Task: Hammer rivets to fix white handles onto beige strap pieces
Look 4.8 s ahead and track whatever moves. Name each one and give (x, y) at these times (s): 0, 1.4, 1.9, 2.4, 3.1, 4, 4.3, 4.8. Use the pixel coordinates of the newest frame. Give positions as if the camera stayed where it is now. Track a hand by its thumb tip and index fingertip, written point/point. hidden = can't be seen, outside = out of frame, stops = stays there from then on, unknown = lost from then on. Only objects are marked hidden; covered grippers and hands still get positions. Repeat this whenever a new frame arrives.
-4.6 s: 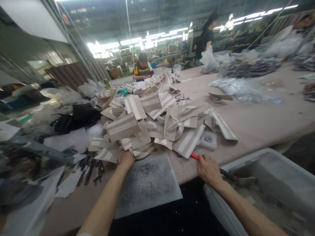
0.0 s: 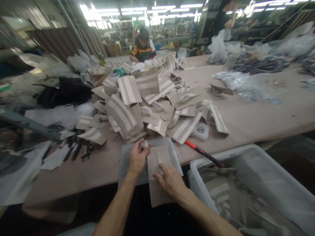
red and black claw hammer: (203, 153) (203, 153) (203, 153) (203, 153) (202, 163) (185, 143) (180, 166) (180, 157)
white-wrapped metal rivet punch: (144, 144) (115, 161) (116, 154) (148, 148) (152, 148) (154, 151) (153, 156) (165, 165)
beige strap piece with white handle: (160, 174) (175, 169) (160, 176) (160, 180) stops
left hand: (150, 146)/(145, 140) (120, 160)/(117, 159) (123, 154)/(120, 152) (152, 149)/(150, 146) (156, 150)/(155, 147) (156, 154)/(157, 150) (155, 154)/(158, 153) (154, 151)/(157, 150)
right hand: (155, 173)/(158, 168) (179, 154)/(174, 154) (159, 167)/(158, 165) (159, 165)/(160, 158) (193, 158)/(196, 161) (181, 146)/(185, 152) (178, 166)/(182, 170) (175, 154)/(172, 158)

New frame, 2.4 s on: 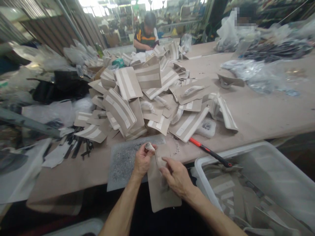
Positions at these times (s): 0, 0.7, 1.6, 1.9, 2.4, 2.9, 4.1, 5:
red and black claw hammer: (206, 149) (209, 163) (192, 145) (184, 167) (184, 157) (186, 158) (195, 162) (178, 158)
white-wrapped metal rivet punch: (150, 147) (154, 148) (156, 150) (155, 155) (167, 165) hidden (154, 149) (155, 152)
beige strap piece with white handle: (162, 180) (163, 178) (163, 179) (164, 181) (164, 180) (162, 173) (162, 178) (162, 180)
left hand: (154, 148)/(152, 144) (158, 149)/(156, 146) (159, 153)/(159, 149) (157, 153)/(160, 152) (155, 150)/(159, 148) (173, 171)/(175, 160) (156, 151)/(156, 146) (157, 153)/(159, 152)
right hand: (162, 165)/(162, 158) (199, 158)/(202, 161) (187, 150)/(191, 156) (182, 168)/(186, 172) (179, 154)/(176, 158) (181, 156)/(180, 159) (191, 159)/(193, 170) (175, 155)/(179, 161)

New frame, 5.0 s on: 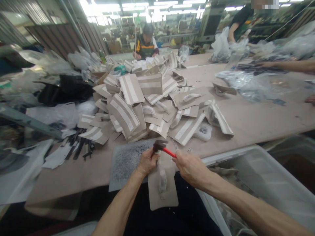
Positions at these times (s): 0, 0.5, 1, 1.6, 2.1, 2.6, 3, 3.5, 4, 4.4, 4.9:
red and black claw hammer: (178, 157) (185, 149) (190, 151) (193, 155) (193, 155) (193, 155) (192, 153) (192, 168) (180, 157) (184, 159) (183, 150)
white-wrapped metal rivet punch: (156, 153) (157, 150) (156, 152) (152, 142) (141, 141) (151, 150) (152, 149) (153, 150) (155, 152) stops
beige strap piece with white handle: (162, 180) (163, 179) (163, 181) (161, 171) (166, 176) (160, 177) (162, 180) (162, 178) (163, 181) (162, 180) (163, 178)
left hand: (158, 154)/(160, 153) (158, 154)/(160, 151) (159, 154)/(160, 150) (156, 145)/(155, 142) (145, 142)/(144, 138) (154, 150)/(152, 147) (155, 150)/(154, 147) (156, 154)/(157, 150) (157, 155)/(159, 153) (156, 155)/(159, 150) (156, 155)/(158, 149)
right hand: (175, 155)/(179, 160) (180, 150)/(184, 157) (183, 147)/(182, 146) (163, 176)/(162, 169) (162, 170)/(166, 170) (154, 166)/(158, 160) (188, 152)/(191, 149) (185, 163)/(186, 164) (177, 158)/(181, 161) (180, 160)/(183, 163) (178, 151)/(176, 146)

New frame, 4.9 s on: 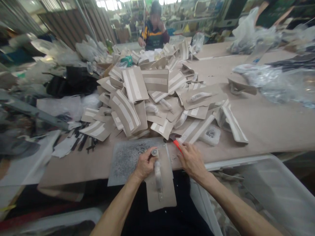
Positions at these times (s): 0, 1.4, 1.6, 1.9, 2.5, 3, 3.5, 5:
red and black claw hammer: (184, 154) (189, 160) (189, 160) (189, 160) (189, 160) (188, 158) (185, 160) (194, 161)
white-wrapped metal rivet punch: (155, 153) (140, 150) (140, 151) (140, 150) (150, 148) (150, 147) (153, 149) (137, 138)
beige strap piece with white handle: (194, 130) (194, 132) (191, 140) (185, 156) (161, 179) (160, 176) (159, 176) (160, 172)
left hand: (156, 156)/(158, 150) (143, 152)/(142, 148) (143, 151)/(142, 148) (142, 151)/(140, 148) (154, 148)/(154, 145) (153, 148)/(153, 145) (154, 152)/(156, 149) (142, 139)/(139, 137)
right hand: (178, 155)/(178, 149) (200, 127)/(201, 130) unknown

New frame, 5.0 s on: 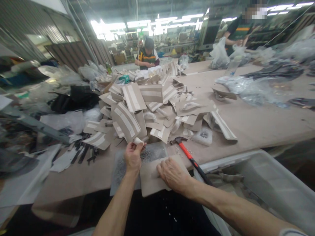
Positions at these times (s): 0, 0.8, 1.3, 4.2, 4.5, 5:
red and black claw hammer: (192, 159) (192, 159) (191, 166) (194, 157) stops
white-wrapped metal rivet punch: (138, 142) (153, 151) (155, 153) (132, 155) (149, 148) (150, 148)
beige strap piece with white handle: (161, 175) (165, 180) (166, 180) hidden hidden hidden
beige strap piece with white handle: (160, 133) (160, 133) (160, 133) (167, 163) (166, 175) (161, 175)
left hand: (143, 142)/(140, 141) (156, 152)/(155, 149) (158, 156)/(159, 152) (136, 154)/(134, 153) (153, 150)/(151, 146) (155, 149)/(153, 147)
right hand: (162, 171)/(160, 170) (169, 158)/(173, 156) (187, 164)/(188, 165) (178, 170)/(173, 173) (169, 193)/(166, 195) (166, 184)/(163, 184)

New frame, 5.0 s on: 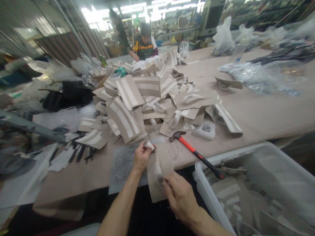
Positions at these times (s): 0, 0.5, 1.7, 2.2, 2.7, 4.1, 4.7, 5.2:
red and black claw hammer: (196, 153) (194, 151) (179, 157) (186, 150) (193, 153) (193, 152) (188, 154) (205, 125)
white-wrapped metal rivet punch: (149, 146) (151, 146) (153, 150) (154, 148) (154, 148) (155, 146) (158, 150) (159, 147)
beige strap piece with white handle: (160, 173) (160, 173) (160, 176) (160, 173) (162, 176) (167, 175) stops
left hand: (153, 146)/(152, 144) (155, 148)/(155, 145) (154, 151)/(156, 151) (156, 151)/(158, 151) (157, 151)/(157, 147) (160, 147)/(159, 146) (160, 151)/(162, 151) (161, 152)/(162, 153)
right hand: (165, 184)/(162, 183) (192, 153)/(195, 151) (177, 155)/(181, 160) (183, 153)/(186, 157) (167, 172)/(157, 166) (192, 153)/(195, 152) (182, 149)/(184, 153) (192, 140)/(196, 147)

